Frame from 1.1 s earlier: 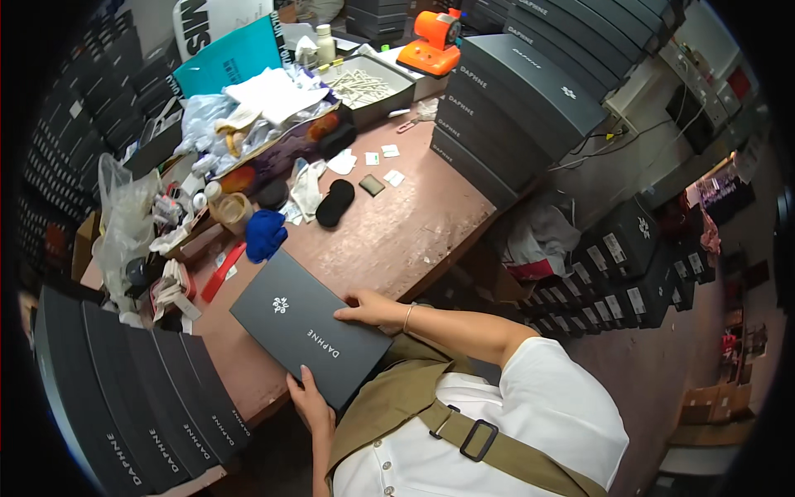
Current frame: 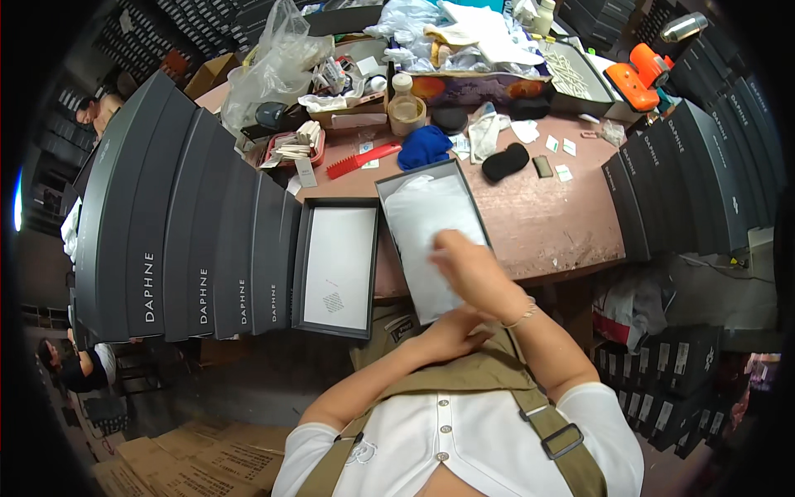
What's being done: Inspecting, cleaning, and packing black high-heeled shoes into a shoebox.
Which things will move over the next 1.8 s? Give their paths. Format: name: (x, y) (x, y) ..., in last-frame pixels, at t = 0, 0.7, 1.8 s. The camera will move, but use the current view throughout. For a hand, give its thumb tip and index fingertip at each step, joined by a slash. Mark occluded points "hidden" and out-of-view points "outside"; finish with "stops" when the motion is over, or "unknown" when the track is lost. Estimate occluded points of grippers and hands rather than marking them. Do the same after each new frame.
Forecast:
white foam wrapping sheet: (430, 230) (363, 246) (365, 234)
shoe in translucent white bag: hidden (429, 286) (529, 226)
left hand: (489, 336)/(493, 314) (438, 248)/(433, 221) (418, 282)/(389, 253)
right hand: (431, 274)/(428, 257) (441, 289)/(446, 250) (455, 241)/(457, 215)

